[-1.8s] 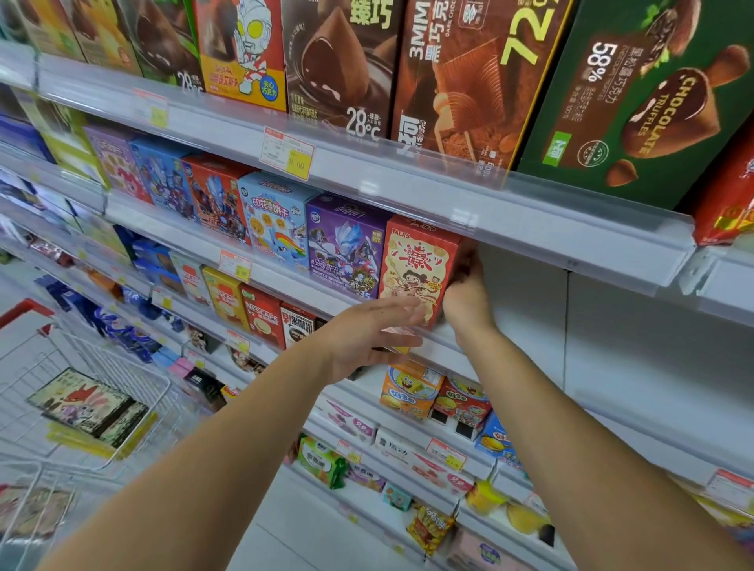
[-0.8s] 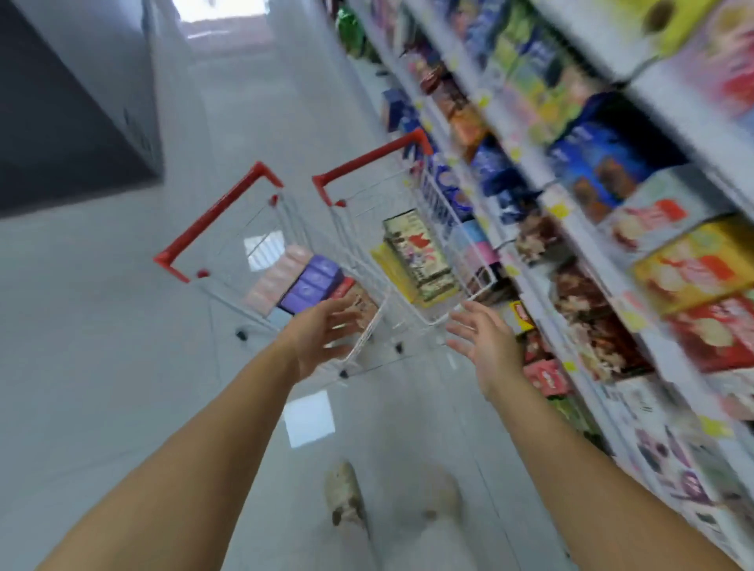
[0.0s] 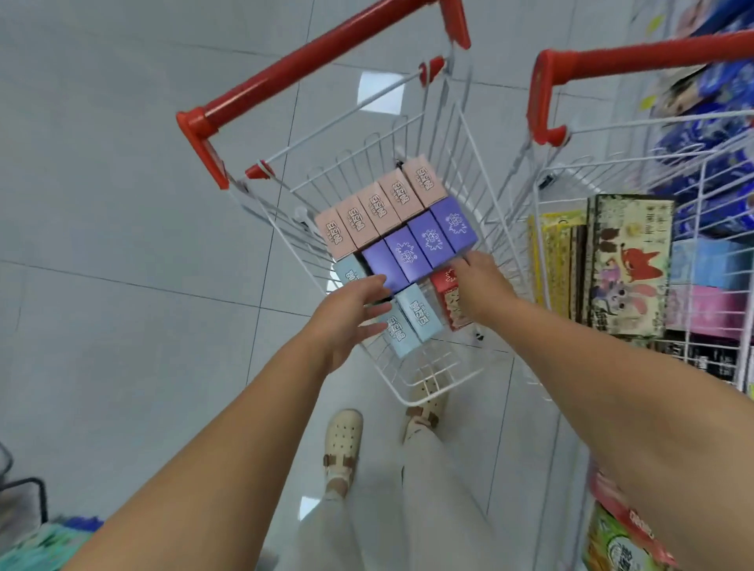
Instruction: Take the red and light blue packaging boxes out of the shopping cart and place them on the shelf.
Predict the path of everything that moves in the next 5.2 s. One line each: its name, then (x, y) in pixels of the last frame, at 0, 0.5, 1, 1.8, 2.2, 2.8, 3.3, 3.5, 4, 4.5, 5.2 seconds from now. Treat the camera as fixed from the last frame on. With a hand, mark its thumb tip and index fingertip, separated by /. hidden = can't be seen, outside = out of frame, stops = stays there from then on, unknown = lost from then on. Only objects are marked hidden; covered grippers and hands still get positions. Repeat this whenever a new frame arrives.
red cartoon snack box: (450, 298) (453, 283) (324, 279) (308, 335) outside hidden hidden hidden hidden hidden hidden
light blue cartoon snack box: (398, 332) (398, 332) (398, 332) (416, 338) outside hidden hidden hidden hidden hidden outside
light blue cartoon snack box: (418, 312) (418, 312) (418, 312) (468, 295) hidden hidden hidden hidden hidden hidden outside
left hand: (382, 282)/(387, 282) (402, 301)/(386, 263) (326, 292)/(320, 283) (287, 337)/(308, 331) unknown
right hand: (470, 289)/(459, 265) (451, 285)/(457, 257) (413, 281)/(417, 276) (432, 341)/(471, 285) unknown

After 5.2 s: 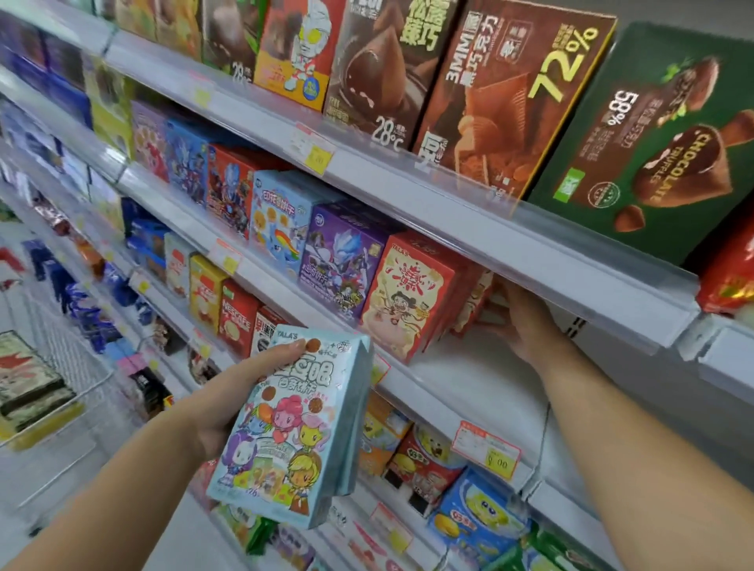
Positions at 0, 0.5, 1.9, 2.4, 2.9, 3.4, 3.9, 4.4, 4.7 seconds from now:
light blue cartoon snack box: (291, 424) (315, 403) (474, 336) stops
light blue cartoon snack box: (353, 436) (377, 416) (361, 392) (530, 448) (595, 418) (513, 472) (488, 486) (630, 424) (548, 373)
left hand: (316, 342)/(291, 336) (349, 340)/(354, 368) (363, 350)/(372, 369) (493, 393)/(499, 411) (483, 371)/(481, 378) (518, 490)/(524, 453) (506, 495)/(506, 478) (484, 396)/(486, 385) (450, 366)/(450, 359)
right hand: (495, 276)/(479, 282) (492, 319)/(481, 328) (478, 359)/(519, 345) (566, 455)/(563, 445) (631, 396)/(644, 409) (529, 451)/(551, 445) (557, 465)/(488, 442) (637, 428)/(658, 420) (556, 380)/(574, 360)

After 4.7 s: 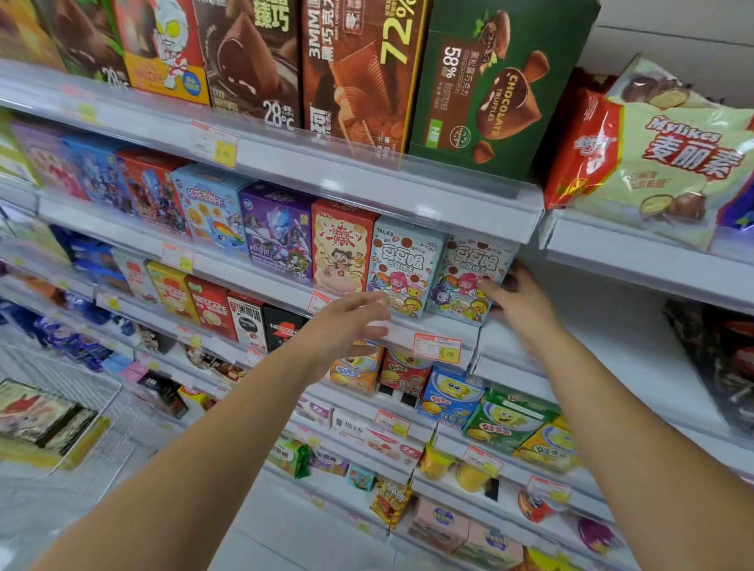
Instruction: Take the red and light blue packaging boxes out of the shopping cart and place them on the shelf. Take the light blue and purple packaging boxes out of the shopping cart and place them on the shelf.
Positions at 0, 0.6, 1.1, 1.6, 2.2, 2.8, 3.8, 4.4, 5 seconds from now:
light blue cartoon snack box: (471, 279) (446, 270) hidden hidden hidden hidden hidden hidden hidden
left hand: (387, 301)/(389, 294) (387, 269)/(403, 285) (358, 280)/(379, 295) (202, 314)/(231, 328) outside outside outside outside outside
right hand: (476, 284)/(490, 263) (458, 297)/(448, 271) (447, 296)/(443, 263) (337, 338)/(320, 330) (37, 417)/(38, 422) outside outside outside outside

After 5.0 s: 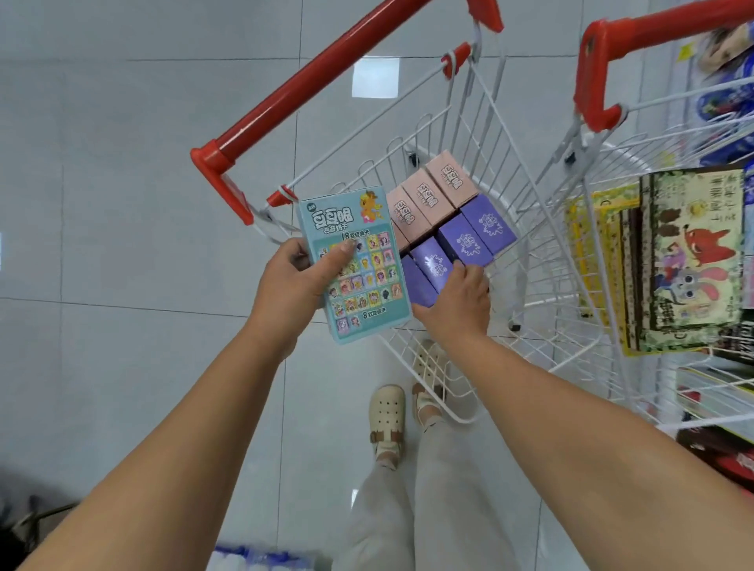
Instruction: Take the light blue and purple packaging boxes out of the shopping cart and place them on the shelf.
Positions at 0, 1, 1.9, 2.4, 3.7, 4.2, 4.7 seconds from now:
purple cartoon snack box: (417, 284) outside hidden hidden hidden hidden hidden

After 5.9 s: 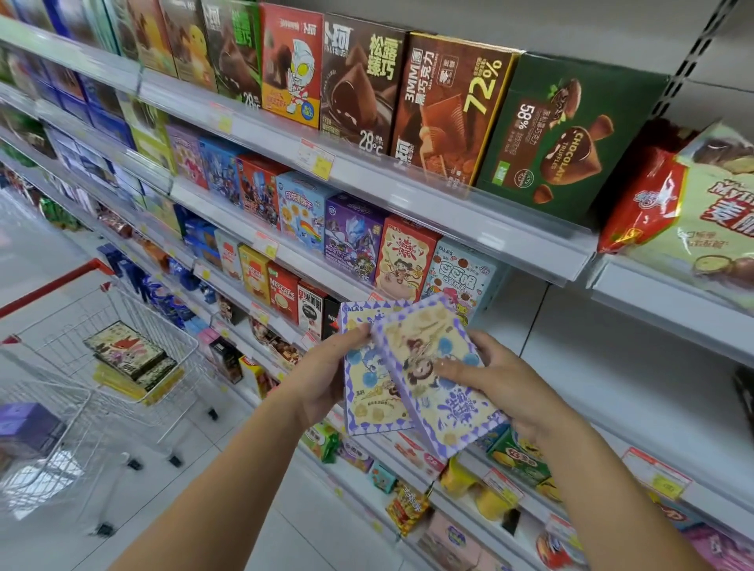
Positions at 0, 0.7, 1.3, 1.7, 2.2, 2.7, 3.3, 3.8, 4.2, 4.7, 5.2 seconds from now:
purple cartoon snack box: (438, 374) (411, 351) (567, 325) (514, 316) stops
purple cartoon snack box: (371, 377) (366, 408) (393, 382) (404, 375) (493, 408) (588, 337) (555, 314) hidden hidden hidden hidden
left hand: (370, 325)/(383, 340) (364, 339)/(343, 334) (386, 347)/(397, 358) (398, 340)/(403, 344) (498, 370)/(493, 360) (482, 329)/(479, 335) (498, 318)/(501, 329) (385, 316)/(399, 330) (91, 342)/(127, 353) outside outside
right hand: (431, 371)/(434, 334) (440, 373)/(430, 372) (592, 322)/(607, 314) (530, 320)/(537, 306) (512, 391)/(503, 388) (599, 323)/(618, 314) (560, 312)/(550, 312) (527, 350)/(511, 338) (243, 327)/(218, 321) (34, 355)/(20, 363) outside/(12, 398)

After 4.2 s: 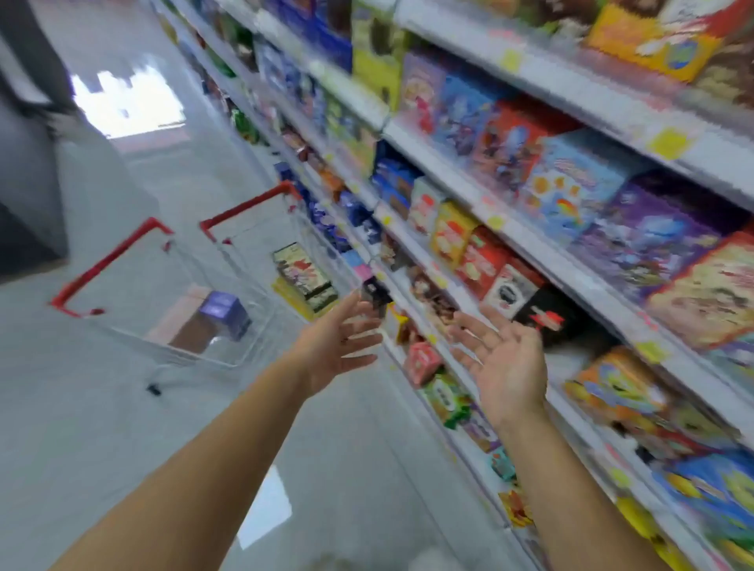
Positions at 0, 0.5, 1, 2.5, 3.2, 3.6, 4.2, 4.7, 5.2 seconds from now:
purple cartoon snack box: (217, 308) (217, 308) (217, 308) (293, 240) (448, 335) (687, 525) outside outside outside
purple cartoon snack box: (230, 307) (230, 307) (230, 307) (275, 252) (389, 329) (564, 430) outside outside outside
left hand: (347, 295)/(366, 309) (154, 300)/(174, 311) (161, 297)/(172, 306) (268, 222)/(276, 235) (377, 311)/(419, 328) (655, 499)/(671, 520) outside outside outside
right hand: (497, 320)/(465, 305) (262, 275)/(251, 279) (210, 301)/(222, 295) (285, 241)/(292, 241) (479, 357)/(489, 334) outside/(652, 504) outside outside outside

